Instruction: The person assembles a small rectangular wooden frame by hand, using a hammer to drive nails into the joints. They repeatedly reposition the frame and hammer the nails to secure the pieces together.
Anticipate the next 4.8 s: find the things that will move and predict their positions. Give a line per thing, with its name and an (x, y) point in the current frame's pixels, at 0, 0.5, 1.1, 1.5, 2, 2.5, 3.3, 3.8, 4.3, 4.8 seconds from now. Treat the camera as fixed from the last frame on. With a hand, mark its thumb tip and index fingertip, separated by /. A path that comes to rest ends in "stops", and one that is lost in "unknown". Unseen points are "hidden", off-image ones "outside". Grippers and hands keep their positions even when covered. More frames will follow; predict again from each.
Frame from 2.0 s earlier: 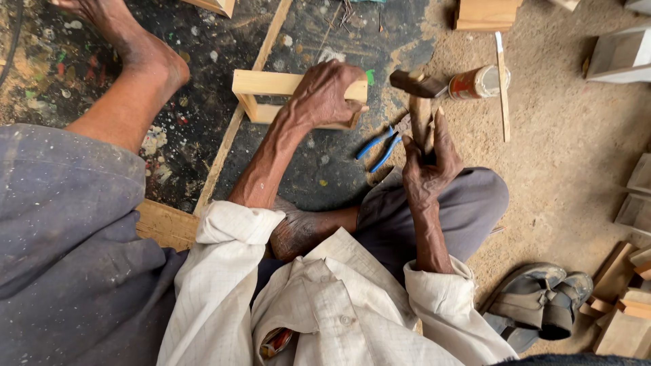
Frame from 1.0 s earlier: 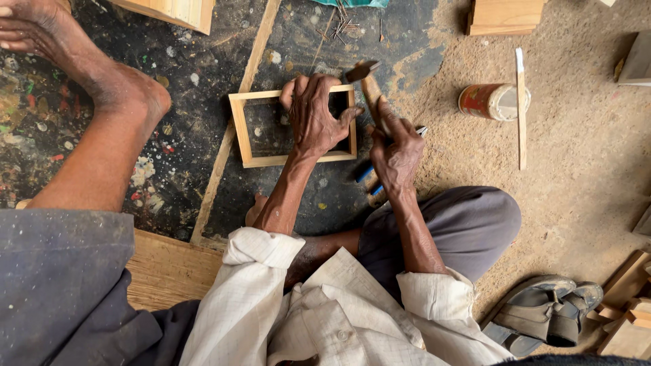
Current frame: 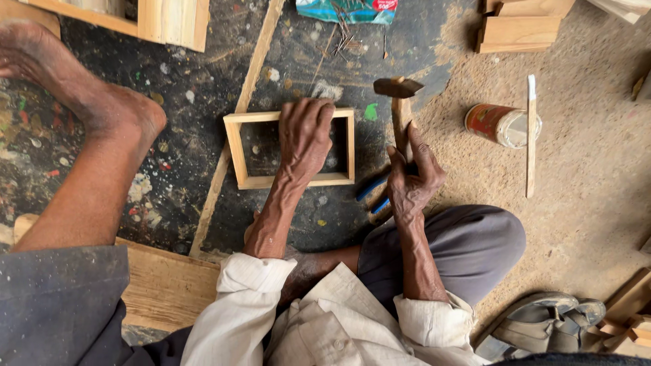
small rectangular wooden frame: (291, 148) (311, 128) (318, 147) (318, 148) (320, 148) (319, 146) (313, 133) (313, 139) (316, 154) (316, 153)
wooden-handled hammer: (402, 117) (450, 124) (446, 160) (434, 167) (447, 177) (455, 183) (445, 162) (418, 108) (402, 121) (403, 120)
left hand: (326, 113)/(330, 102) (375, 128)/(367, 113) (383, 150)/(383, 119) (389, 150)/(385, 119) (390, 149)/(385, 119) (386, 146)/(384, 116) (394, 138)/(381, 110) (379, 105)/(353, 99) (387, 125)/(357, 111) (389, 125)/(357, 108)
right hand: (392, 149)/(414, 127) (435, 153)/(471, 135) (432, 198)/(455, 171) (429, 201)/(453, 181) (443, 209)/(463, 199) (453, 215)/(464, 205) (433, 186)/(464, 174) (412, 140)/(435, 113) (402, 150)/(414, 129) (406, 148)/(415, 125)

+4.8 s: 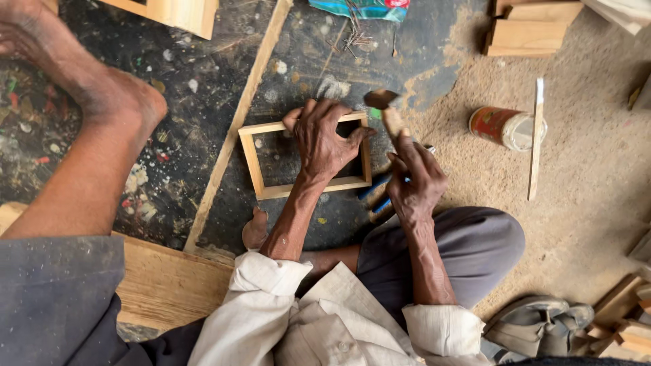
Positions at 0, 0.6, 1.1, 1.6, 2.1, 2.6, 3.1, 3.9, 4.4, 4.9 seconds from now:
small rectangular wooden frame: (306, 156) (301, 143) (317, 135) (319, 125) (319, 126) (319, 125) (319, 125) (319, 126) (318, 121) (325, 114)
wooden-handled hammer: (393, 125) (415, 130) (458, 166) (430, 157) (476, 167) (431, 156) (431, 150) (443, 164) (443, 149) (431, 144)
left hand: (378, 130)/(347, 112) (338, 111)/(344, 99) (385, 143)/(380, 114) (394, 130)/(385, 101) (388, 131)/(386, 101) (386, 132)/(386, 104) (389, 129)/(384, 105) (390, 131)/(384, 99) (385, 128)/(384, 93) (259, 110)/(208, 93)
right hand: (395, 153)/(404, 131) (404, 154)/(434, 133) (444, 188)/(477, 173) (435, 184)/(448, 166) (458, 192)/(482, 177) (442, 183)/(449, 167) (437, 178)/(446, 161) (435, 185)/(442, 167) (436, 170)/(456, 150) (416, 149)/(436, 136)

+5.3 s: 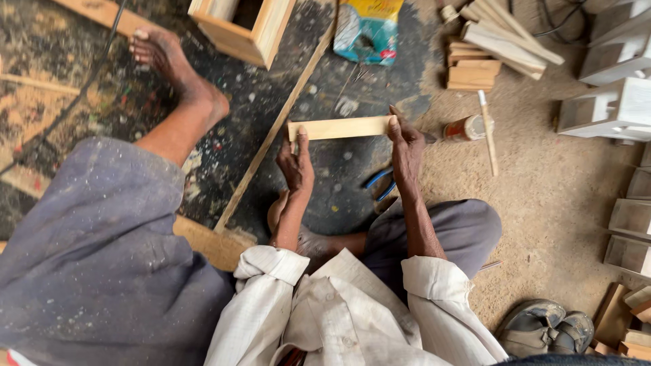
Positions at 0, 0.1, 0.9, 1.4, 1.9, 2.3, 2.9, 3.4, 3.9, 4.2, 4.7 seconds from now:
small rectangular wooden frame: (342, 128) (342, 138) (343, 142) (342, 142) (342, 140) (342, 129) (336, 130) (335, 133) (336, 130) (335, 132) (330, 126)
wooden-handled hammer: (424, 145) (424, 145) (424, 145) (424, 145) (424, 145) (424, 145) (417, 155) (392, 116) (397, 118) (413, 129) (418, 154)
left hand: (301, 132)/(287, 120) (301, 145)/(288, 127) (304, 156)/(291, 134) (303, 154)/(290, 134) (304, 153)/(289, 133) (307, 146)/(291, 124) (354, 133)/(336, 104) (345, 136)/(336, 106) (346, 134)/(337, 103) (345, 136)/(337, 104) (336, 128)/(331, 98)
right hand: (397, 123)/(395, 111) (393, 131)/(391, 120) (393, 141)/(387, 132) (395, 141)/(388, 130) (393, 142)/(384, 129) (390, 142)/(392, 129) (407, 162)/(431, 149) (397, 141)/(404, 116) (397, 140)/(407, 112) (412, 152)/(425, 126) (415, 175)/(430, 155)

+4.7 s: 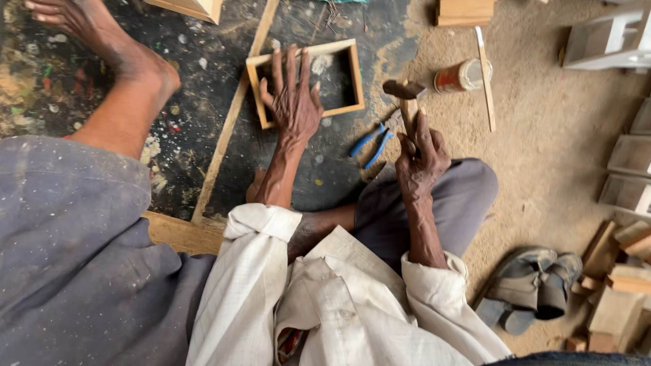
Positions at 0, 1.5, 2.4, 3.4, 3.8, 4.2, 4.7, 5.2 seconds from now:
small rectangular wooden frame: (306, 84) (332, 90) (331, 93) (318, 89) (322, 76) stops
wooden-handled hammer: (409, 114) (353, 108) (316, 82) (342, 172) stops
left hand: (314, 86)/(302, 50) (288, 93)/(269, 66) (288, 100)/(270, 72) (285, 125)/(263, 93) (280, 95)/(268, 81) (273, 89)/(270, 87) (273, 90)/(256, 75) (262, 52)/(268, 65)
right hand: (407, 135)/(423, 112) (361, 122)/(369, 95) (337, 98)/(325, 64) (359, 117)/(368, 104) (373, 85)/(380, 69) (378, 78)/(380, 68) (376, 77)/(384, 62) (365, 53)/(372, 49)

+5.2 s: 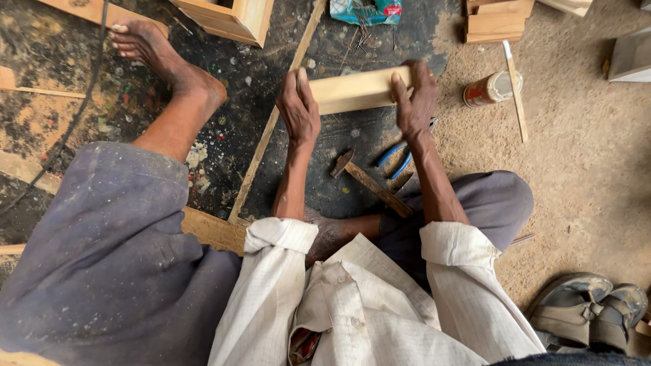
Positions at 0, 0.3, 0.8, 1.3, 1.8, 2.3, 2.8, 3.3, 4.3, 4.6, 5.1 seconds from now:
small rectangular wooden frame: (356, 91) (353, 80) (350, 79) (351, 93) (355, 113) (358, 113) (357, 103) (347, 95) (338, 100) stops
left hand: (301, 71)/(307, 83) (302, 40)/(310, 64) (300, 36)/(300, 69) (298, 74)/(271, 70) (306, 110)/(305, 96) (306, 110)/(315, 102) (306, 95)/(314, 94) (295, 79)/(294, 97) (357, 45)/(359, 45) (351, 34)/(357, 39) (353, 26)/(350, 25)
right hand: (395, 70)/(402, 67) (405, 28)/(402, 35) (410, 42)/(401, 33) (398, 68)/(395, 66) (405, 115)/(405, 100) (408, 116)/(407, 100) (404, 100)/(416, 72) (411, 118)/(416, 99) (394, 118)/(398, 107) stops

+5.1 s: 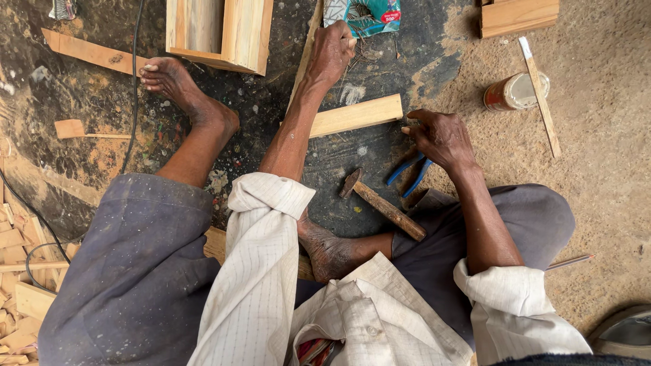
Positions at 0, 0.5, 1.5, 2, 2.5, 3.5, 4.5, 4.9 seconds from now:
wooden-handled hammer: (381, 204) (381, 204) (367, 197) (369, 199) (452, 155) (423, 131) stops
small metal nail: hidden (346, 47) (393, 97) (400, 95) (402, 98) (403, 98) hidden hidden
left hand: (358, 35)/(355, 35) (352, 36)/(354, 17) (397, 94)/(397, 90) (398, 93)/(396, 81) (399, 99)/(396, 80) (400, 99)/(396, 86) (403, 108)/(396, 83) (398, 107)/(392, 81)
right hand: (407, 130)/(412, 115) (406, 129)/(411, 114) (380, 201)/(386, 158) (376, 218)/(371, 178) (459, 173)/(482, 146) (438, 153)/(445, 130) (446, 148)/(449, 124) (446, 151)/(442, 130)

